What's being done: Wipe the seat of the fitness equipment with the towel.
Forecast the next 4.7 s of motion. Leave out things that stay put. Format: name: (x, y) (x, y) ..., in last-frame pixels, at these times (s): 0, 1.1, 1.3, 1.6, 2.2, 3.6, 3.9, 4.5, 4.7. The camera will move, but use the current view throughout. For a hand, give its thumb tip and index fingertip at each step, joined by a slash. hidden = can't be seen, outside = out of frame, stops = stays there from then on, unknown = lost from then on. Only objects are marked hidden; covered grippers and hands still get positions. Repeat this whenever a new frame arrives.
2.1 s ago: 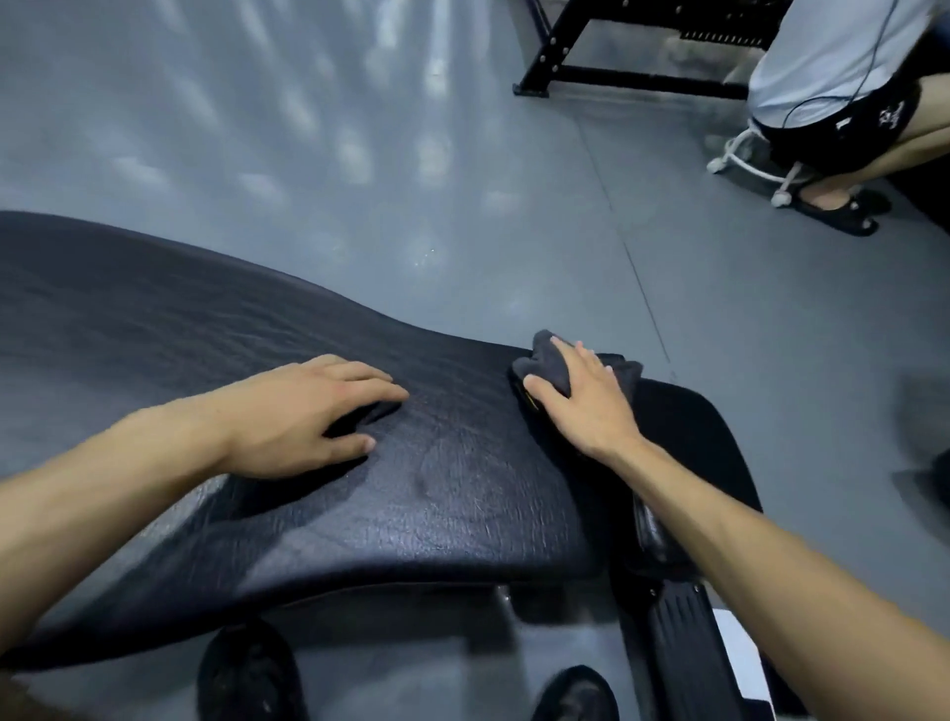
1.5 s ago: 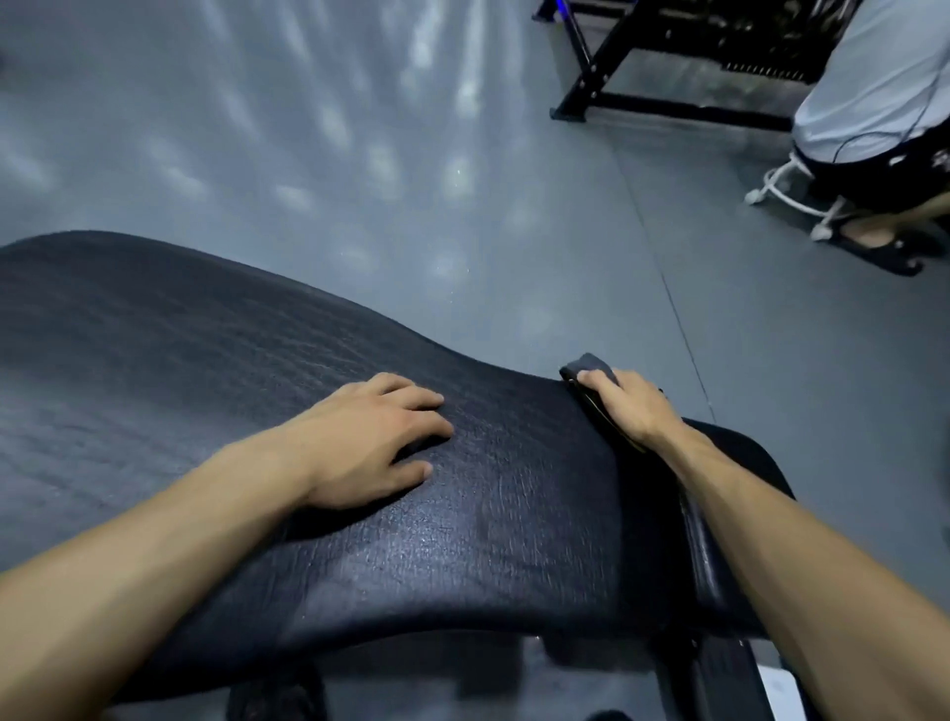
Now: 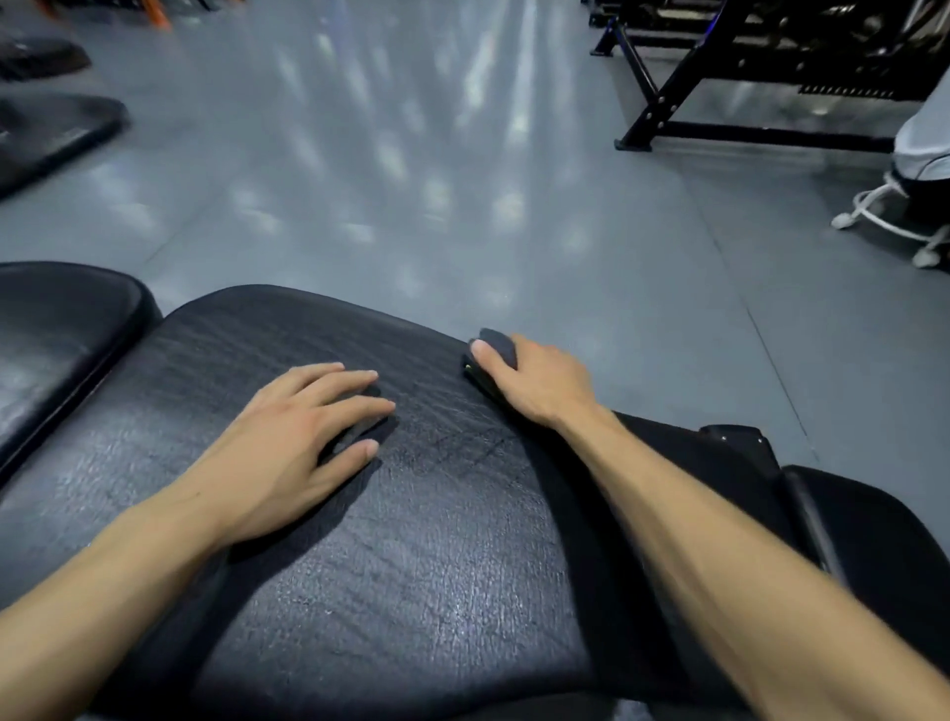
dark gray towel with yellow trim: (496, 357) (427, 321) (310, 292) (475, 356) (512, 375) (97, 311) (35, 365) outside outside
left hand: (374, 445)/(388, 410) (224, 398)/(252, 378) (198, 381)/(227, 368) (167, 396)/(193, 367) (25, 514)/(85, 479) outside outside outside outside
right hand: (471, 349)/(496, 363) (402, 304)/(447, 324) (271, 287)/(333, 298) (441, 351)/(495, 362) (471, 390)/(524, 374) (72, 349)/(122, 338) (22, 396)/(51, 392) outside outside

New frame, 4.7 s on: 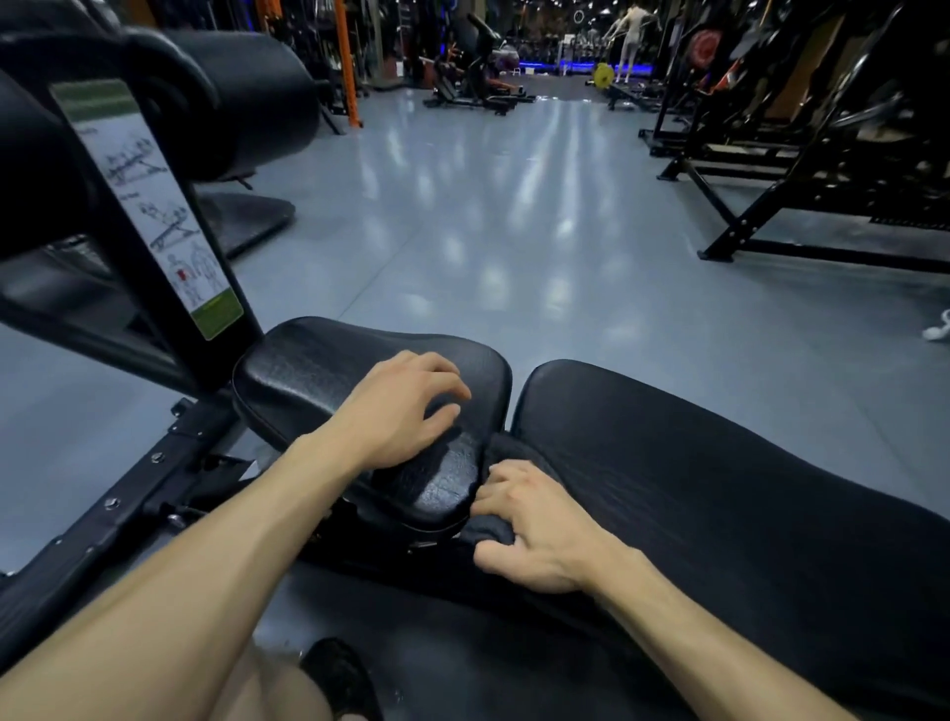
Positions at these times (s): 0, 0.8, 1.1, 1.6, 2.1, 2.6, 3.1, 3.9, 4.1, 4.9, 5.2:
dark gray towel with yellow trim: (499, 483) (484, 334) (474, 338) (421, 323) (280, 306) (249, 318) (217, 331) (240, 435) (271, 465) (330, 451) (331, 428)
left hand: (456, 409)/(468, 400) (351, 361)/(365, 363) (305, 344)/(320, 341) (290, 328)/(306, 328) (184, 316)/(220, 290) (117, 295)/(154, 269) (87, 305)/(120, 281) (129, 359)/(172, 330) (133, 383)/(179, 351) (143, 415)/(193, 394) (136, 400)/(184, 378)
right hand: (475, 542)/(507, 541) (484, 289)/(475, 327) (445, 314)/(460, 357) (394, 316)/(424, 335) (255, 311)/(278, 320) (222, 335)/(265, 334) (198, 337)/(236, 345) (233, 515)/(263, 491) (266, 543)/(297, 519) (302, 486)/(324, 425) (281, 490)/(282, 402)

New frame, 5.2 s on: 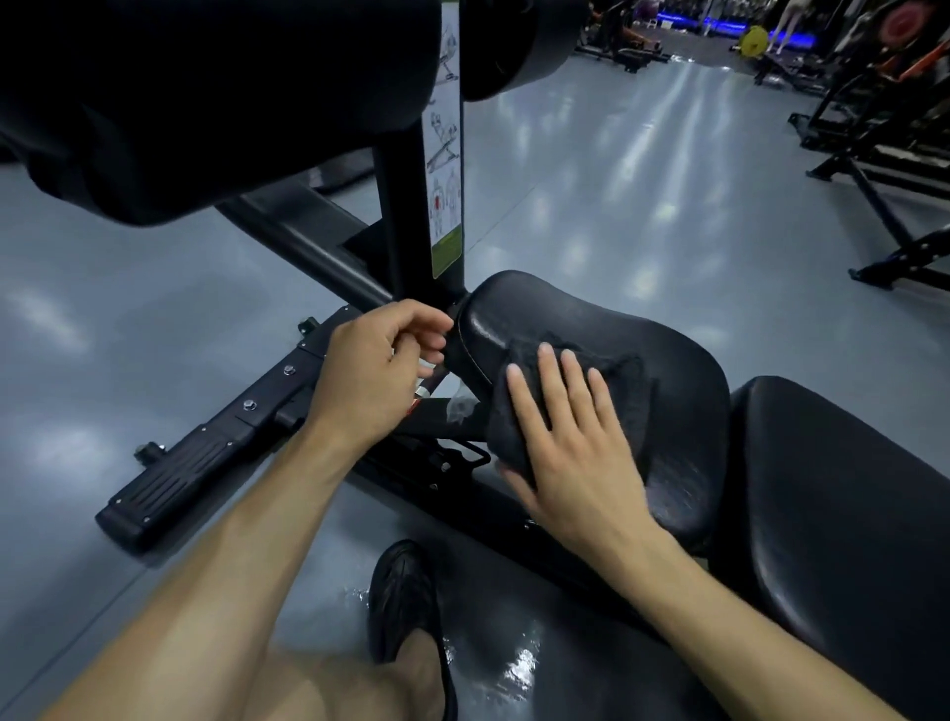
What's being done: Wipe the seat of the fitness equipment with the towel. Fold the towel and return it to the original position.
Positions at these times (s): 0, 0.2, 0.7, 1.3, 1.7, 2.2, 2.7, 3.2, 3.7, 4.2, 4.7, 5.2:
dark gray towel with yellow trim: (572, 409) (524, 341) (618, 444) (606, 444) (624, 446) (610, 450) (662, 482) (851, 600) (860, 665) outside outside outside
left hand: (396, 336)/(448, 323) (406, 325)/(457, 312) (447, 359)/(503, 350) (583, 417)/(559, 384) (598, 387)/(572, 370) (619, 375)/(620, 328) (643, 418)/(636, 396) outside/(901, 494) outside outside (925, 608)/(888, 581) (825, 588)/(764, 529)
right hand: (503, 461)/(523, 368) (439, 379)/(470, 292) (545, 482)/(590, 401) (659, 434)/(683, 403) (709, 407)/(718, 424) (673, 418)/(690, 410) (728, 419)/(752, 413) outside outside outside outside/(944, 672) outside

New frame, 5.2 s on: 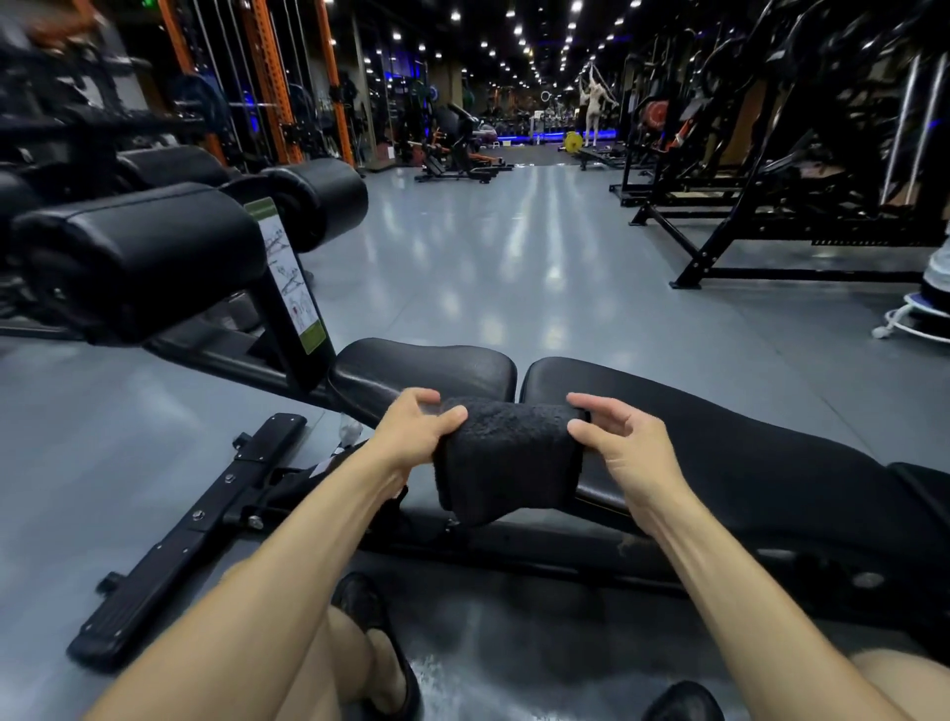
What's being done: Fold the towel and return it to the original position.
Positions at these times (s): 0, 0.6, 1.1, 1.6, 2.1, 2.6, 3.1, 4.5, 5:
dark gray towel with yellow trim: (508, 458) (477, 492) (433, 438) (429, 432) (407, 356) (435, 427) (452, 445) (529, 494) (553, 522)
left hand: (464, 408)/(452, 400) (435, 488)/(428, 475) (423, 403)/(430, 395) (419, 396)/(431, 384) (428, 399)/(428, 367) (442, 434)/(445, 396) (454, 484)/(475, 415) (536, 479)/(513, 458) (556, 507)/(531, 492)
right hand: (568, 430)/(567, 398) (500, 462)/(516, 466) (500, 402)/(500, 392) (533, 443)/(539, 432) (427, 332)/(418, 358) (452, 394)/(451, 390) (560, 456)/(565, 428) (588, 469)/(583, 451) (605, 499)/(611, 476)

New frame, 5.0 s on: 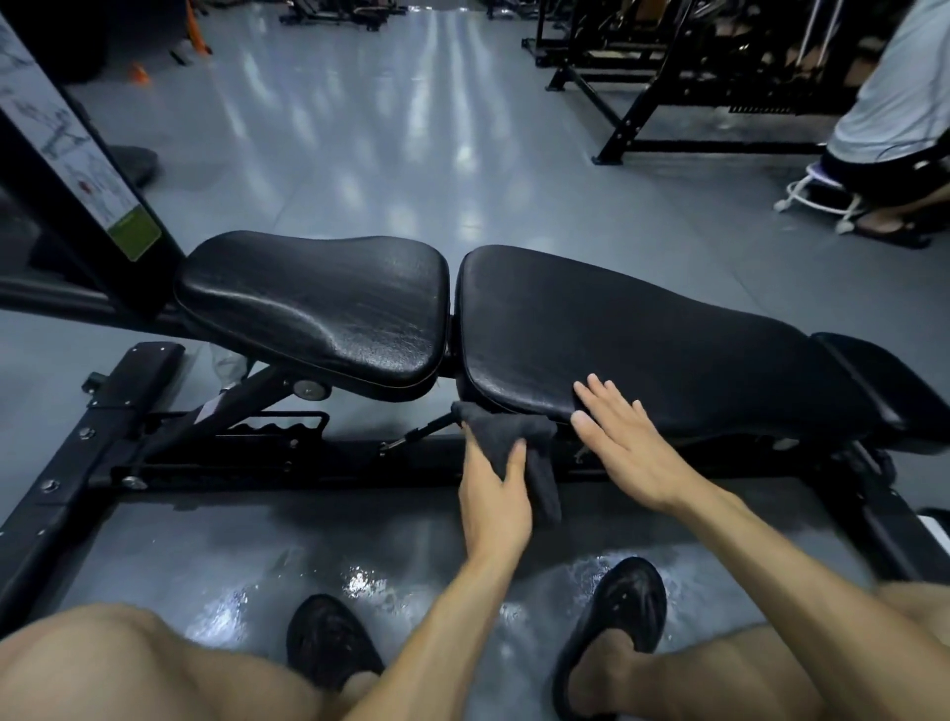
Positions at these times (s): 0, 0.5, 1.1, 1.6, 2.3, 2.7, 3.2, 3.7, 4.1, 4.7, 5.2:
dark gray towel with yellow trim: (514, 449) (481, 419) (542, 411) (514, 404) (699, 415) (596, 410) (616, 418) (726, 407) (742, 413) (671, 429) (722, 419)
left hand: (518, 434)/(483, 415) (455, 428)/(503, 383) (569, 407)/(581, 373) (518, 426)/(544, 365) (728, 421)/(744, 385) (577, 413)/(628, 372) (625, 424)/(653, 374) (771, 437)/(765, 370) (748, 422)/(709, 355) (665, 367)/(641, 350) (663, 371)/(640, 351)
right hand: (577, 418)/(575, 387) (638, 418)/(633, 389) (663, 370)/(634, 380) (724, 409)/(705, 379) (762, 404)/(732, 378) (768, 402)/(744, 367) (774, 385)/(741, 368) (793, 390)/(765, 365) (743, 456)/(748, 382) (677, 442)/(679, 388) (714, 449)/(732, 379)

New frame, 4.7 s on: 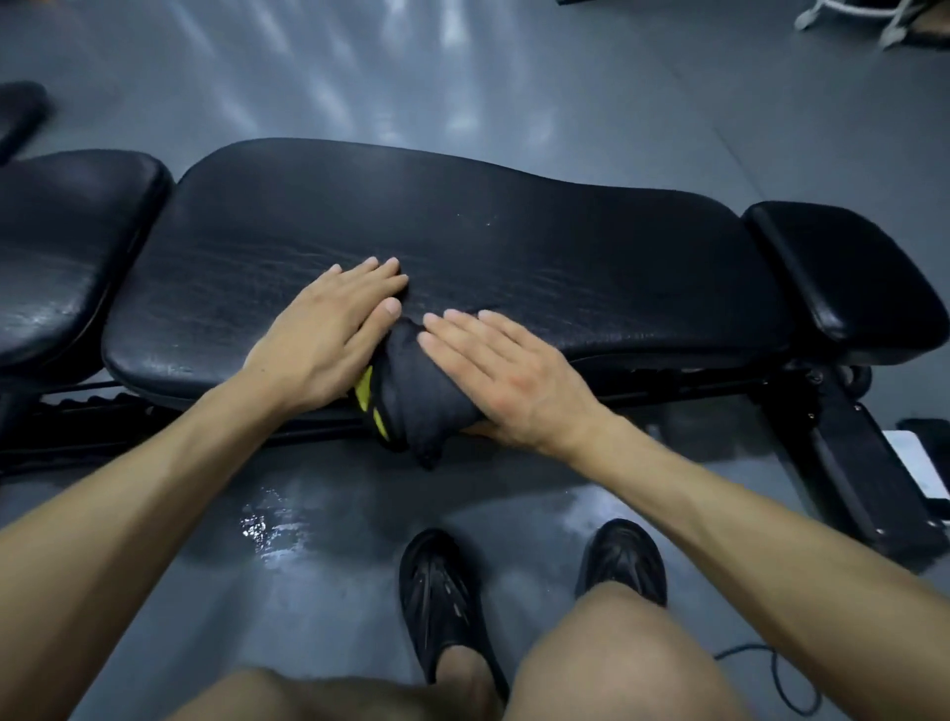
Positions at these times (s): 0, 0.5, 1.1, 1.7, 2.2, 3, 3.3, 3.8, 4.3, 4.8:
dark gray towel with yellow trim: (427, 387) (537, 357) (678, 347) (745, 361) (735, 347) (753, 408) (867, 375) (907, 377) (947, 281) outside
left hand: (391, 301)/(402, 274) (398, 307)/(405, 275) (463, 306)/(464, 279) (578, 272)/(576, 258) (582, 270)/(580, 255) (698, 264)/(680, 271) (690, 269)/(684, 269) stops
right hand: (443, 403)/(438, 327) (533, 398)/(544, 300) (672, 386)/(698, 291) (756, 394)/(763, 296) (744, 379)/(755, 292) (777, 396)/(757, 399) (890, 363)/(848, 381) (942, 356)/(892, 373) (937, 270)/(944, 287) outside

